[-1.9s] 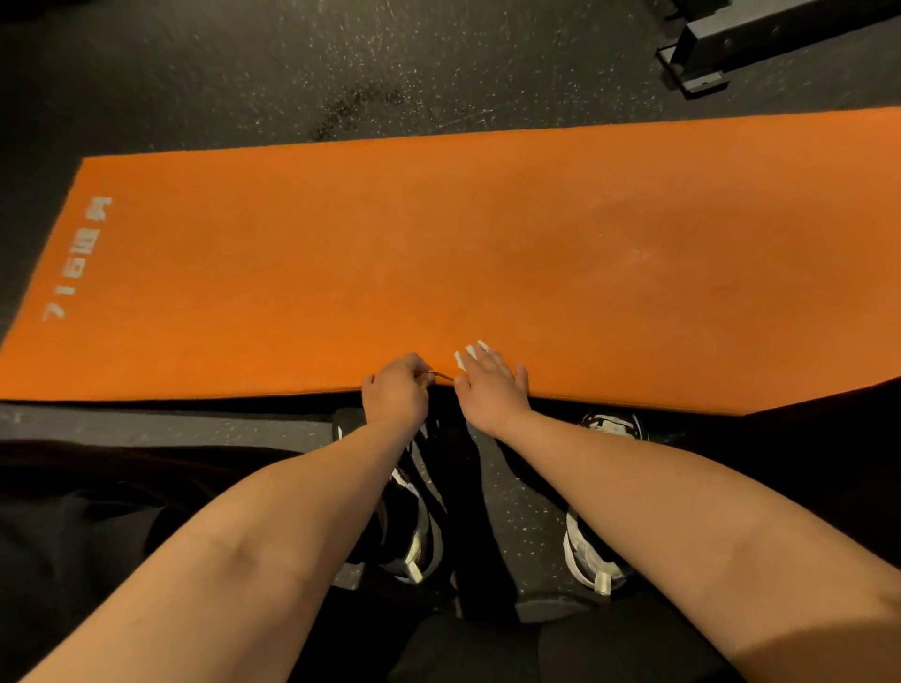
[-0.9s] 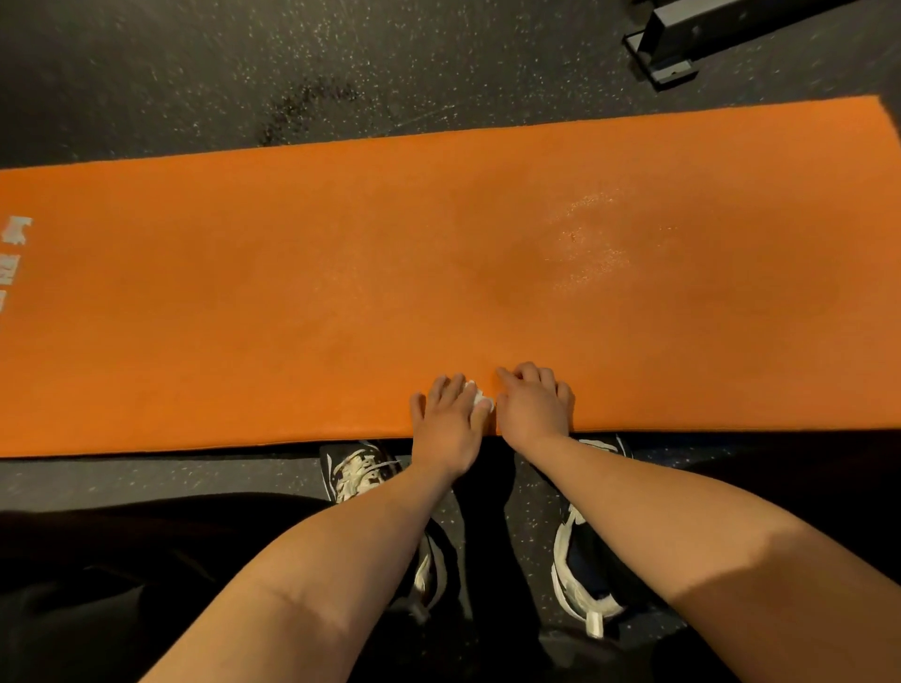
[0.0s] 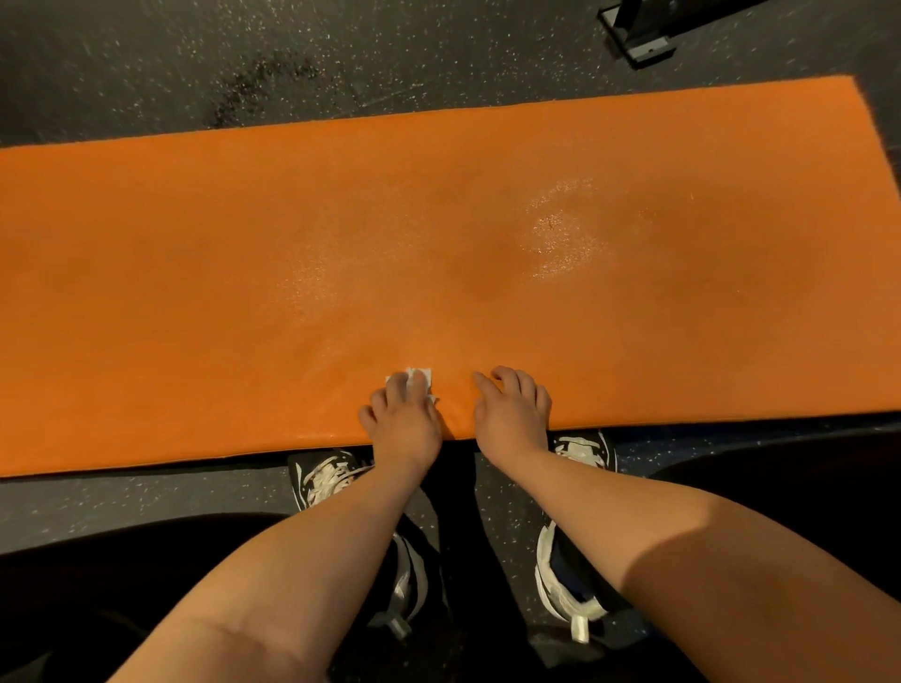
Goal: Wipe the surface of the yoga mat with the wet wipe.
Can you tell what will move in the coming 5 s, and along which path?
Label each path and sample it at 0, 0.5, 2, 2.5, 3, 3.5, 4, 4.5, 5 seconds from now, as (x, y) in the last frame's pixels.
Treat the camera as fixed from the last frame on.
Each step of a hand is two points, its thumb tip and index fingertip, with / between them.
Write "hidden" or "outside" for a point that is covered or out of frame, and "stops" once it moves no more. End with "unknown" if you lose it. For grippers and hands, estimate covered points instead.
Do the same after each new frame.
white wet wipe: (415, 383) (437, 384) (505, 382) (514, 386) (528, 387) (545, 386) (557, 388) (530, 377) (479, 361)
left hand: (426, 401)/(420, 376) (425, 392)/(430, 368) (427, 415)/(428, 398) (436, 422)/(433, 399) (457, 427)/(453, 397) (466, 422)/(464, 396) (483, 421)/(482, 389) (480, 410)/(481, 386) (458, 377)/(457, 361)
right hand: (483, 395)/(478, 370) (453, 395)/(443, 366) (507, 401)/(497, 383) (514, 405)/(507, 382) (525, 409)/(519, 385) (540, 413)/(534, 382) (551, 415)/(550, 380) (524, 403)/(516, 372) (480, 384)/(470, 353)

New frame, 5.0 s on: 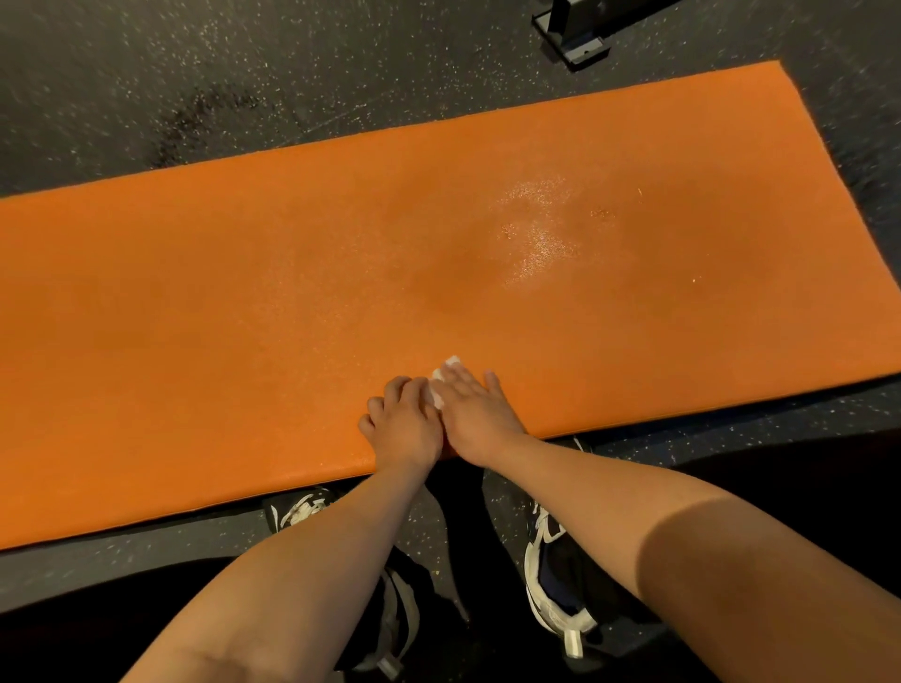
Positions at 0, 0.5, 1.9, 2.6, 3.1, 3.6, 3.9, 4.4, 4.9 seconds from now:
white wet wipe: (446, 379) (425, 363) (480, 374) (469, 392) (460, 385) (449, 364) (463, 327) (423, 311) (426, 322)
left hand: (426, 398)/(424, 381) (409, 400)/(403, 371) (435, 425)/(430, 396) (436, 432)/(429, 400) (426, 425)/(429, 396) (423, 393)/(426, 376) (406, 361)/(407, 343) (406, 350)/(396, 322) (410, 351)/(403, 321)
right hand: (449, 402)/(437, 371) (431, 384)/(413, 353) (490, 397)/(474, 367) (474, 428)/(464, 385) (464, 414)/(454, 378) (449, 394)/(442, 360) (455, 355)/(456, 320) (417, 343)/(414, 308) (422, 353)/(411, 324)

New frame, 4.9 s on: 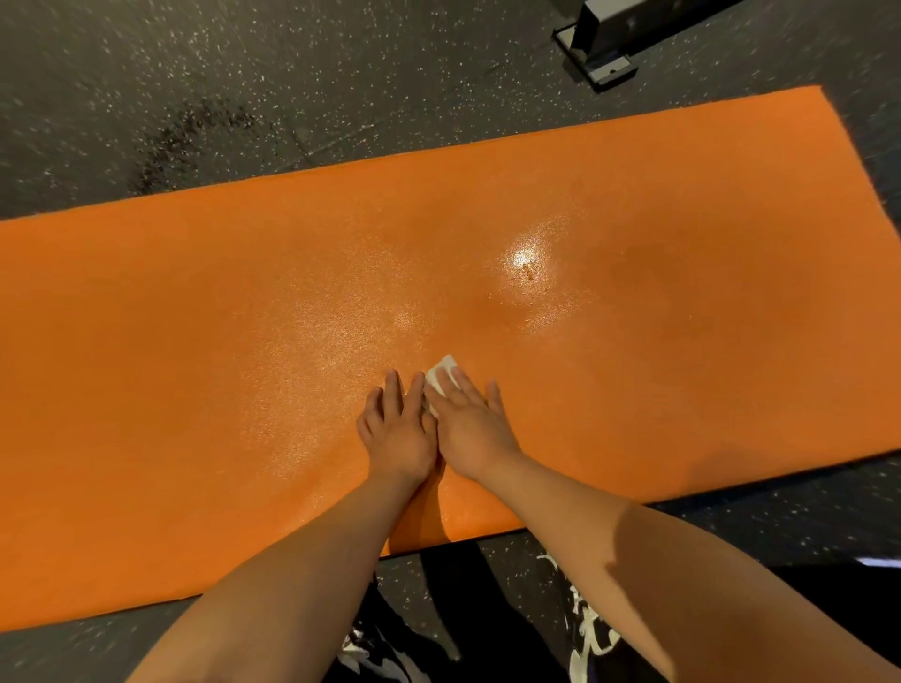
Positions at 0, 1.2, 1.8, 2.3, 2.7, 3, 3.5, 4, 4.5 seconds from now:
white wet wipe: (443, 376) (461, 305) (427, 304) (419, 280) (417, 286) (439, 258) (404, 242) (436, 239) (429, 203)
left hand: (426, 409)/(417, 373) (420, 354)/(407, 319) (410, 337)/(402, 308) (401, 317)/(393, 289) (401, 317)/(396, 289) (390, 290)/(380, 260) (392, 277)/(379, 249) (392, 276)/(380, 251) (382, 250)/(371, 224)
right hand: (439, 412)/(426, 377) (459, 336)/(457, 294) (425, 335)/(412, 300) (422, 307)/(410, 270) (412, 312)/(408, 281) (431, 279)/(436, 249) (403, 269)/(397, 236) (438, 262)/(434, 228) (429, 230)/(426, 192)

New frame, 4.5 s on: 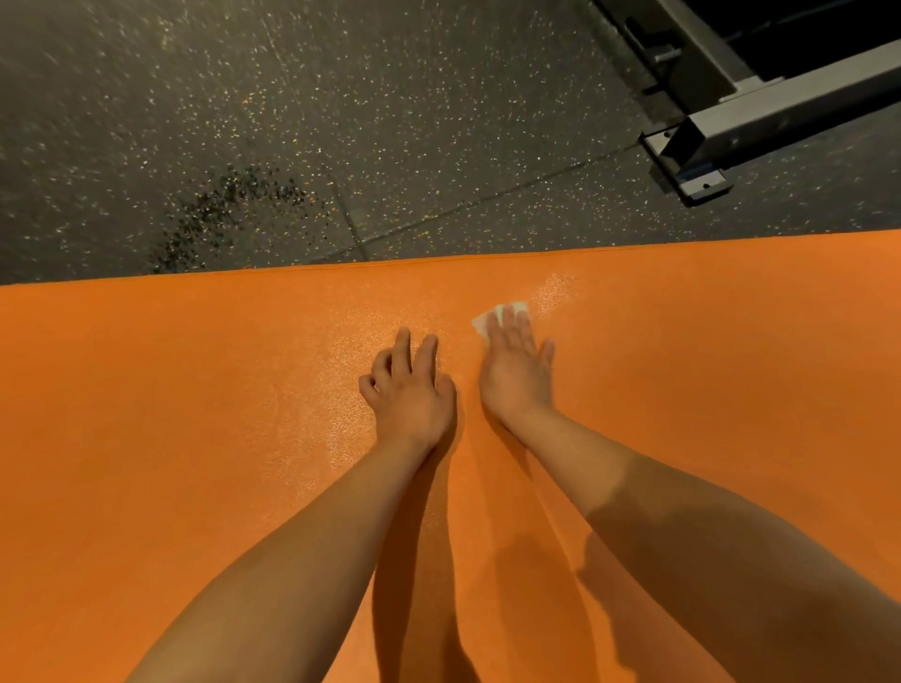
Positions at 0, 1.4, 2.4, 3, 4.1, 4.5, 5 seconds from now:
white wet wipe: (501, 321) (475, 299) (558, 654) outside outside outside outside
left hand: (441, 373)/(430, 338) (433, 341)/(422, 304) outside/(527, 637) outside outside outside outside
right hand: (498, 352)/(498, 307) (477, 339)/(464, 292) outside/(532, 639) outside/(649, 653) outside outside outside

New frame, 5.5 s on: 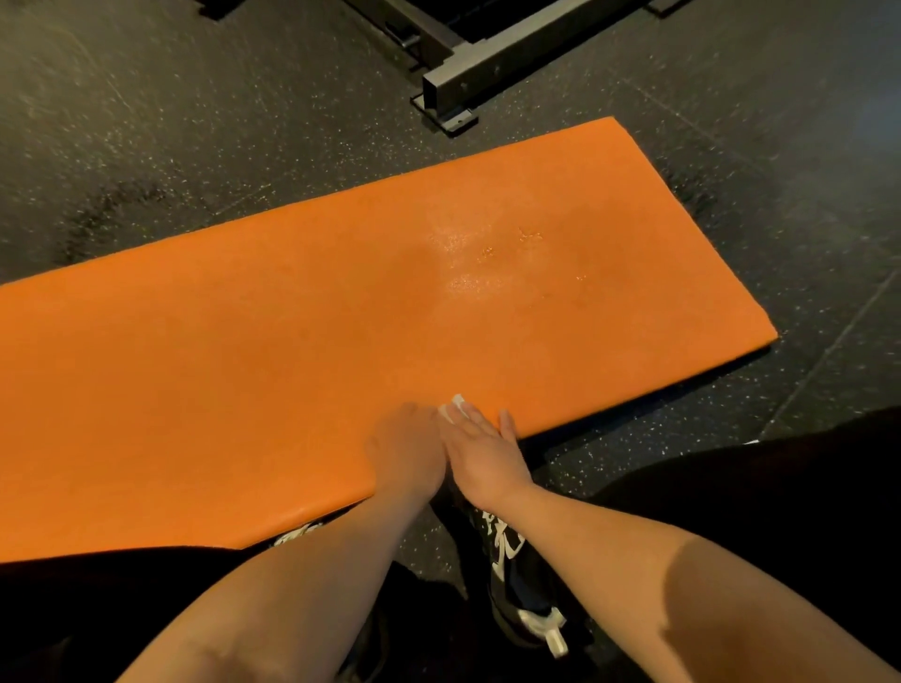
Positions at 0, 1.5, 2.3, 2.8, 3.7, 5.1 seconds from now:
white wet wipe: (453, 410) (447, 379) (463, 396) (452, 416) (476, 408) (498, 397)
left hand: (432, 428)/(432, 407) (423, 417)/(425, 394) (431, 433)/(427, 407) (433, 442)/(429, 418) (449, 450)/(458, 420) (444, 431)/(453, 408)
right hand: (454, 436)/(439, 408) (452, 397)/(440, 374) (458, 419)/(454, 389) (446, 447)/(440, 416) (479, 444)/(465, 409) (492, 423)/(493, 390)

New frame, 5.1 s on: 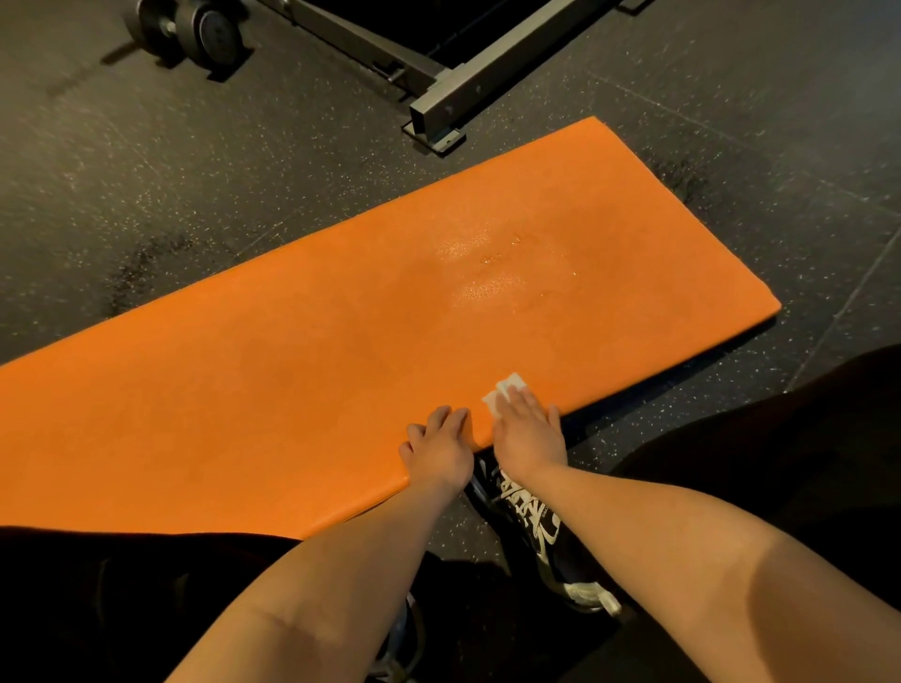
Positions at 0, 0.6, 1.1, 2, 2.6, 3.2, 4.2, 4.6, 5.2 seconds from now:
white wet wipe: (504, 393) (471, 381) (439, 355) (417, 351) (443, 356) (444, 342) (392, 311) (389, 315) (405, 285)
left hand: (456, 429)/(463, 407) (441, 420)/(442, 401) (412, 386)/(405, 367) (411, 389)/(402, 364) (413, 388)/(412, 367) (410, 384)/(403, 358) (388, 337)/(379, 318) (380, 339)/(372, 318) (368, 330)/(359, 308)
right hand: (501, 418)/(499, 387) (473, 404)/(467, 378) (443, 381)/(437, 350) (420, 382)/(411, 352) (451, 377)/(446, 348) (447, 365)/(443, 334) (392, 333)/(386, 312) (392, 338)/(383, 317) (408, 307)/(403, 280)

